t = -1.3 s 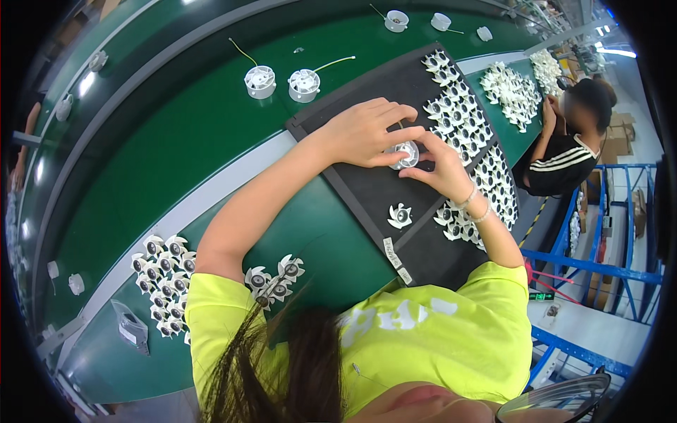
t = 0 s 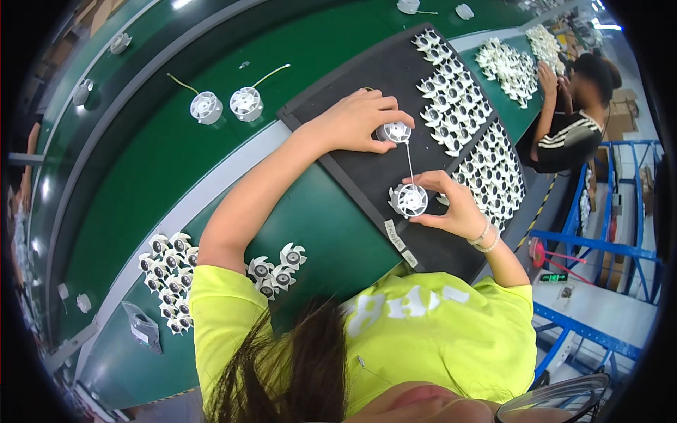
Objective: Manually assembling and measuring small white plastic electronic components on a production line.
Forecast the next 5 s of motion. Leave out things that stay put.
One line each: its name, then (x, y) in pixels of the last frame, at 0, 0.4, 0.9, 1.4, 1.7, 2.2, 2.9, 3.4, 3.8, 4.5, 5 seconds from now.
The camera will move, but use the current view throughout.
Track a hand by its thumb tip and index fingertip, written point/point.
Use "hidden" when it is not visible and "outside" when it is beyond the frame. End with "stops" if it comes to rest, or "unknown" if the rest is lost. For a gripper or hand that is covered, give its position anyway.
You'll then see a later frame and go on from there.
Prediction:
white fan housing with yellow wire: (396, 131) (362, 60) (295, 56) (166, 119) stops
white fan housing with white wire: (408, 199) (402, 191) (401, 189) (401, 187) (401, 185) (399, 106) (380, 86) (317, 28) (313, 41) (269, 44) (269, 44)
white fan housing with yellow wire: (408, 5) (408, 5) (408, 5) (408, 5) (408, 5) (408, 5) (408, 5) (428, 34) (435, 45) (406, 75) (390, 84)
left hand: (384, 143)/(403, 127) (366, 84)/(374, 57) (339, 58)/(334, 30) (389, 105)/(404, 98) (388, 105)/(402, 98) (404, 132)/(409, 89) (402, 124)/(398, 81) (340, 50)/(309, 36) (325, 59)/(300, 44) (352, 50)/(346, 26) (393, 88)/(398, 68)
right hand: (415, 219)/(415, 186) (408, 209)/(401, 175) (411, 204)/(400, 175) (411, 205)/(400, 176) (409, 201)/(399, 173) (412, 138)/(411, 95) (412, 132)/(404, 79) (340, 39)/(321, 23) (445, 36)/(434, 40) (414, 77)/(411, 72) (401, 67)/(401, 58)

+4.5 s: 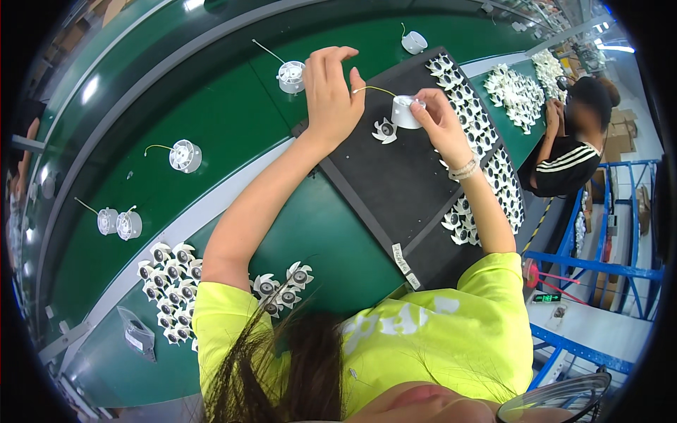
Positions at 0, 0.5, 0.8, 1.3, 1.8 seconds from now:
white fan housing with yellow wire: (406, 111) (390, 128) (390, 129) (394, 128) (398, 126)
white fan housing with wire: (414, 42) (414, 42) (391, 44) (466, 92) (459, 89)
left hand: (355, 75)/(349, 50) (394, 118)/(400, 97) (392, 140)/(401, 115) stops
right hand: (417, 105)/(414, 99) (404, 92)/(405, 82) (399, 44)/(394, 30) (474, 83)/(456, 79) (459, 89)/(451, 81)

